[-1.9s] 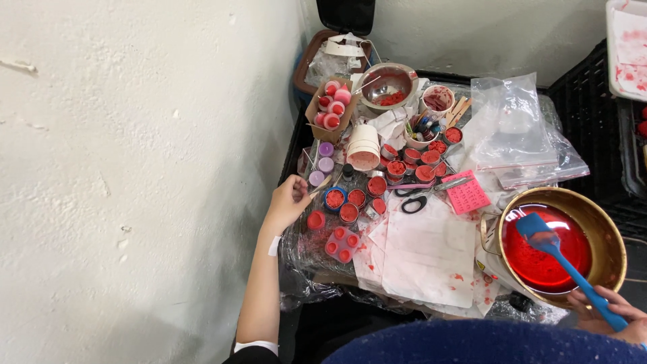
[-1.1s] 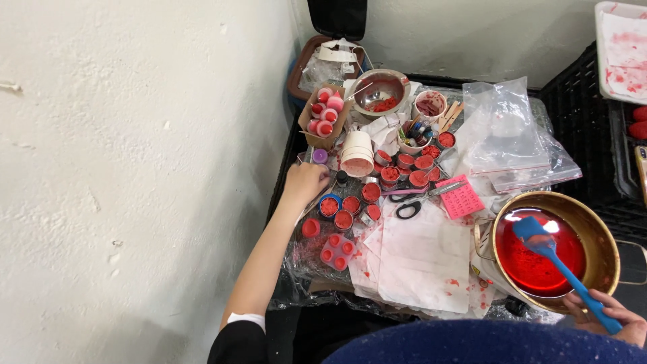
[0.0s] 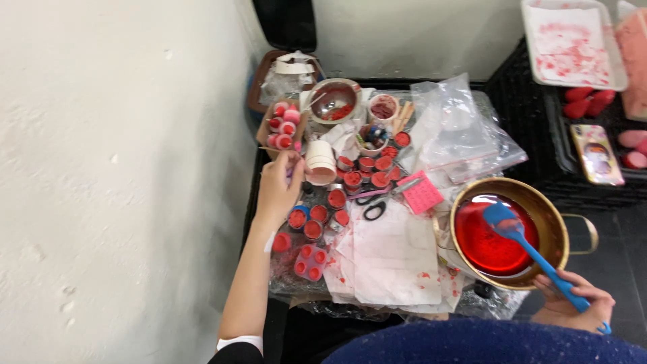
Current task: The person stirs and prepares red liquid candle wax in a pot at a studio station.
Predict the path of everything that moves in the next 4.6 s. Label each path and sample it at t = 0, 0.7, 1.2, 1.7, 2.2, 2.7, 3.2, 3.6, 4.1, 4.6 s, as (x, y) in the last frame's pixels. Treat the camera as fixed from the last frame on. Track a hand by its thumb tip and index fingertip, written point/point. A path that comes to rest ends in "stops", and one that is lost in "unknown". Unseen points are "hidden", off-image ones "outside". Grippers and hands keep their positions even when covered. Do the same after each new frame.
blue silicone spatula: (542, 264) (534, 281) (530, 280) (528, 277) (526, 278) (523, 276) (523, 276) (524, 275) (527, 277) (528, 280)
thin toothpick-like stick: (275, 151) (480, 222) (470, 222) (473, 224) (474, 228) (477, 227) (477, 226) (478, 228) (485, 222) (493, 236)
left hand: (304, 162)/(302, 162) (467, 225)/(468, 219) (470, 224)/(465, 219) (460, 227)/(458, 223) (460, 226)/(460, 222) (466, 225)/(465, 222) (469, 225)/(469, 222) (468, 224)/(468, 222) (471, 222)/(467, 216) (492, 240)/(487, 236)
right hand: (602, 307)/(571, 295) (614, 336)/(571, 322) (607, 330)/(569, 318) (604, 327)/(569, 314) (604, 325)/(565, 312) (601, 322)/(557, 309) (593, 316)/(555, 310) (591, 315)/(552, 309) (591, 318)/(553, 310) (585, 318)/(548, 310)

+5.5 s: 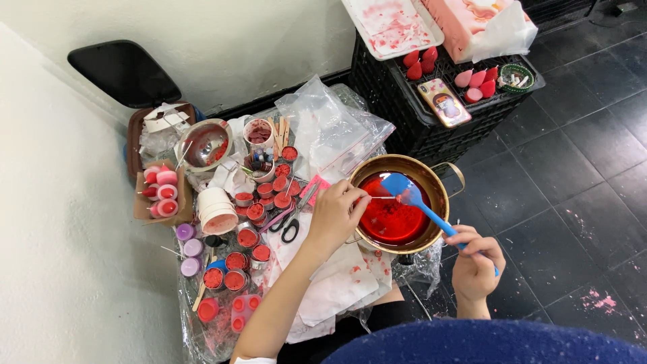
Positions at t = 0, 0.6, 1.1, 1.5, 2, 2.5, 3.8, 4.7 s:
blue silicone spatula: (437, 219) (433, 223) (430, 224) (429, 216) (429, 217) (429, 225) (431, 224) (419, 228)
thin toothpick-like stick: (378, 197) (380, 199) (380, 199) (381, 196) (391, 199) (378, 190) (382, 195) (385, 191)
left hand: (368, 199)/(365, 197) (369, 201)/(367, 198) (369, 201)/(366, 199) (371, 199)/(368, 197) (385, 203)/(383, 201) (370, 196)/(367, 194) (373, 201)/(371, 197) (375, 198)/(376, 194)
right hand: (476, 256)/(467, 250) (475, 258)/(459, 257) (469, 259)/(454, 258) (472, 251)/(461, 251) (469, 248)/(462, 253) (466, 258)/(452, 261) (459, 262)/(448, 261) (447, 266)/(435, 265)

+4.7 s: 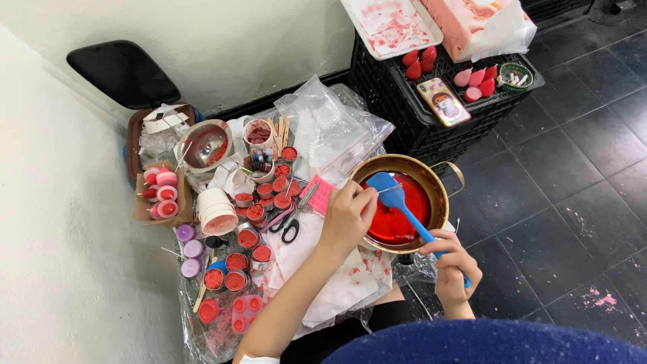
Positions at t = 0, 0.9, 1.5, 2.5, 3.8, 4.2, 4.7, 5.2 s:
blue silicone spatula: (419, 226) (443, 232) (438, 240) (438, 243) (447, 243) (447, 242) (444, 246) (439, 247)
thin toothpick-like stick: (384, 190) (374, 191) (377, 200) (373, 206) (372, 209) (375, 213) (374, 211) (370, 212)
left hand: (375, 198)/(375, 193) (365, 198)/(365, 192) (367, 204)/(370, 199) (366, 206)/(366, 204) (361, 209)/(364, 206) stops
right hand: (447, 264)/(435, 264) (491, 255)/(478, 248) (496, 257)/(473, 256) (503, 259)/(478, 260) (517, 254)/(493, 263) (509, 246)/(484, 255) (511, 254)/(486, 262) (510, 261)/(486, 270)

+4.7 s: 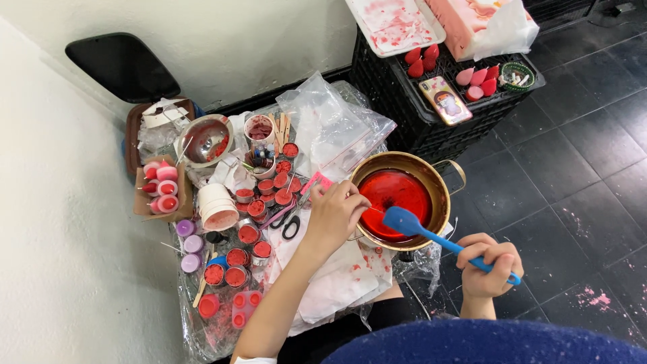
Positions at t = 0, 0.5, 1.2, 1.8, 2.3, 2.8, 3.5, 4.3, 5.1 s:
blue silicone spatula: (447, 245) (441, 246) (437, 247) (436, 245) (430, 221) (395, 219) stops
thin toothpick-like stick: (375, 209) (371, 210) (370, 208) (370, 208) (370, 201) (370, 200) (371, 208) (370, 205) (365, 196)
left hand: (365, 209)/(365, 208) (363, 211)/(364, 209) (363, 208)/(361, 207) (363, 209)/(360, 208) (361, 203)/(359, 201) (364, 203)/(361, 201) (368, 210)/(366, 208) (357, 204)/(355, 203) (352, 199)/(350, 196)
right hand: (513, 254)/(487, 262) (511, 260)/(487, 269) (500, 263)/(473, 266) (500, 260)/(472, 265) (454, 220)/(471, 217) (479, 216)/(484, 226) (383, 213)/(384, 210) (391, 211)/(392, 207) (408, 197)/(417, 199)

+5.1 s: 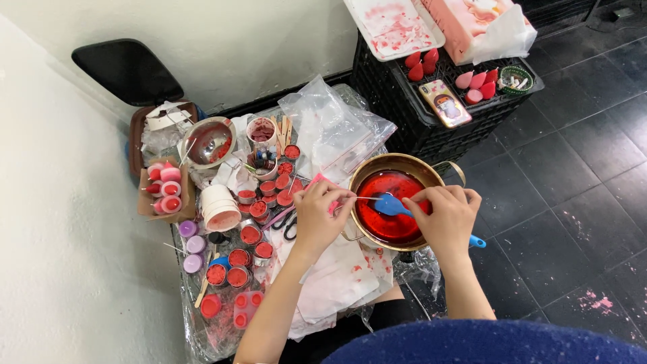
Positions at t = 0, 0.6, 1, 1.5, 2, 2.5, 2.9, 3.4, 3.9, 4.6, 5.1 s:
blue silicone spatula: (412, 213) (412, 213) (412, 213) (412, 213) (412, 213) (412, 213) (412, 213) (366, 244) (352, 275) (387, 239) (400, 206)
thin toothpick-like stick: (366, 198) (370, 204) (308, 210) (215, 265) (192, 286) hidden hidden hidden hidden hidden hidden
left hand: (354, 201)/(351, 198) (361, 207)/(358, 206) (310, 216)/(306, 212) (210, 280)/(206, 278) (190, 309)/(186, 304) (203, 296)/(196, 298) (210, 300)/(194, 297) (203, 301)/(193, 301) (198, 296)/(185, 290) (360, 226)/(341, 191) (363, 234)/(338, 200)
right hand: (409, 200)/(418, 201) (389, 209)/(389, 204) (396, 209)/(394, 206) (393, 205)/(385, 198) (391, 205)/(397, 204) (390, 205)/(399, 206) (409, 199)/(407, 196) (429, 201)/(435, 200) (412, 205)/(417, 205) (447, 220)/(462, 207) (480, 205)/(464, 221)

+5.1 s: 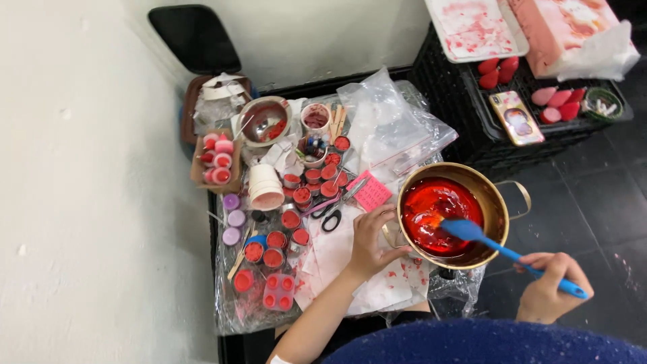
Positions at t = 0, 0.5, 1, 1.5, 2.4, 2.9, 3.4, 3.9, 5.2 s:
blue silicone spatula: (510, 255) (489, 238) (512, 247) (491, 242) (484, 234) (507, 240) (496, 248) (496, 232) (489, 235)
left hand: (412, 253)/(392, 213) (410, 256)/(388, 219) (408, 258)/(385, 222) (410, 260)/(388, 232) (411, 261)/(388, 234) stops
right hand: (549, 249)/(526, 262) (524, 248)/(511, 251) (544, 258)/(518, 270) (507, 252)/(494, 255) (504, 244)/(493, 248) (538, 247)/(514, 259) (514, 248)/(496, 260) (527, 239)/(506, 245) (505, 242)/(492, 248)

